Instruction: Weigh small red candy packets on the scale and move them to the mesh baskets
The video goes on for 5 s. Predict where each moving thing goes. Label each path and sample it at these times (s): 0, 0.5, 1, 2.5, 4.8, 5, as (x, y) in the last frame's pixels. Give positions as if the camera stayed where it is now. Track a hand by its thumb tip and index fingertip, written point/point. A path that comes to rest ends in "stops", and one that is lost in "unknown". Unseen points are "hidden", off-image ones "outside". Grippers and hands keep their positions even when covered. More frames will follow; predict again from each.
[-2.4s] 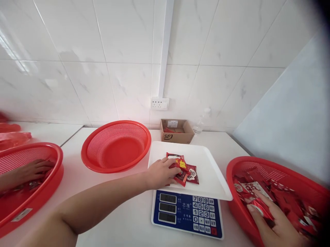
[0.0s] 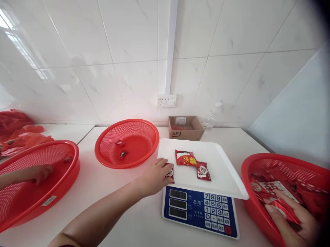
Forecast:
red and yellow snack packet: (186, 158) (186, 158) (179, 152) (115, 144) stops
dark red packet with white label: (170, 174) (116, 155) stops
red packet with round white logo: hidden hidden (282, 211) hidden (184, 164) (184, 164)
left hand: (171, 178)/(173, 167) (153, 150)/(158, 143) (174, 155)/(178, 145) (135, 165)/(141, 160) (173, 162)/(173, 154) (172, 162)/(173, 154)

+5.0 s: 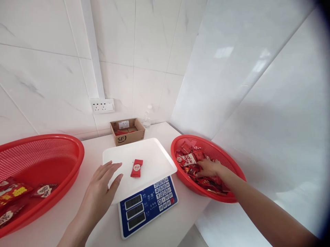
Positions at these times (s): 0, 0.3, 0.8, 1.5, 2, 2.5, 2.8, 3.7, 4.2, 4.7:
small dark red candy packets: hidden hidden (197, 149) (141, 168) (133, 168) stops
left hand: (120, 175)/(121, 165) (123, 177)/(124, 167) (123, 177)/(125, 167) (124, 180)/(128, 169) (112, 172)/(113, 163) (119, 175)/(121, 166) (119, 175)/(120, 165) (120, 178)/(124, 168) stops
right hand: (195, 176)/(196, 166) (189, 177)/(188, 160) (195, 152)/(194, 150) (145, 173)/(138, 165) (206, 176)/(200, 160) (205, 155)/(205, 148) (202, 151)/(212, 142) (142, 145)/(147, 133) (142, 169)/(137, 162) unknown

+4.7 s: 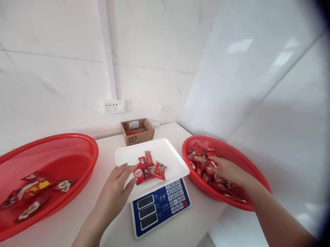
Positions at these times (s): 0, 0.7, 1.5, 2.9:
red packet with round white logo: (138, 174) (138, 174) hidden (127, 171)
long dark red packet with white lettering: hidden (227, 166) (144, 182) (143, 178)
left hand: (135, 177)/(138, 168) (137, 178)/(140, 168) (135, 179)/(139, 170) (139, 183)/(140, 184)

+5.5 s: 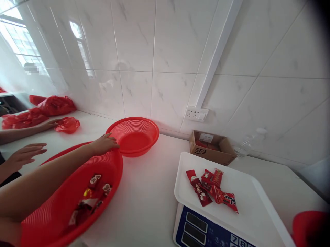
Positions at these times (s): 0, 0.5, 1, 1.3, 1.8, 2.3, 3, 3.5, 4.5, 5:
red mesh basket: (72, 194) (81, 158) stops
red mesh basket: (133, 137) (144, 145) (144, 156) stops
red packet with round white logo: hidden hidden hidden hidden (170, 155) (149, 162) stops
red packet with bold lettering: (227, 200) (227, 200) (227, 200) (227, 200) (227, 200) (227, 200) (227, 200) (227, 200) (204, 183) (156, 162)
long dark red packet with white lettering: (200, 191) (200, 191) (200, 191) (200, 191) (200, 191) (202, 196) (202, 196) (172, 156) (144, 147) (144, 147)
left hand: (113, 151)/(119, 150) (148, 170)/(152, 164) (203, 204)/(206, 183) (201, 192)/(203, 185) (171, 155)/(169, 159) (193, 192)/(198, 193) (191, 192)/(198, 194) (168, 166)/(174, 163) (162, 186)/(173, 188) (161, 185)/(174, 187)

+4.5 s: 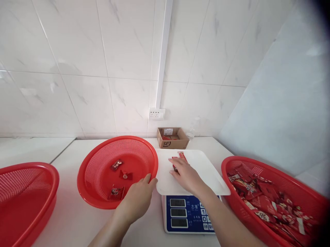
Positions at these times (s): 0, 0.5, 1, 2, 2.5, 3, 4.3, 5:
slim orange-red candy packet: (182, 156) (182, 156) (175, 157) (151, 162) (136, 165) stops
red packet with bold lettering: (176, 169) (134, 169) hidden hidden hidden hidden hidden hidden
bunch of red and white candy packets: hidden hidden hidden hidden hidden hidden (275, 190) (210, 163)
left hand: (145, 190)/(155, 186) (145, 190)/(156, 185) (146, 189)/(157, 183) (137, 174)/(143, 168) (163, 175)/(160, 165) (164, 175)/(162, 166) (163, 175)/(163, 168) (163, 178)/(165, 169)
right hand: (172, 169)/(167, 159) (163, 161)/(162, 147) (173, 161)/(170, 160) (211, 167)/(208, 155) unknown

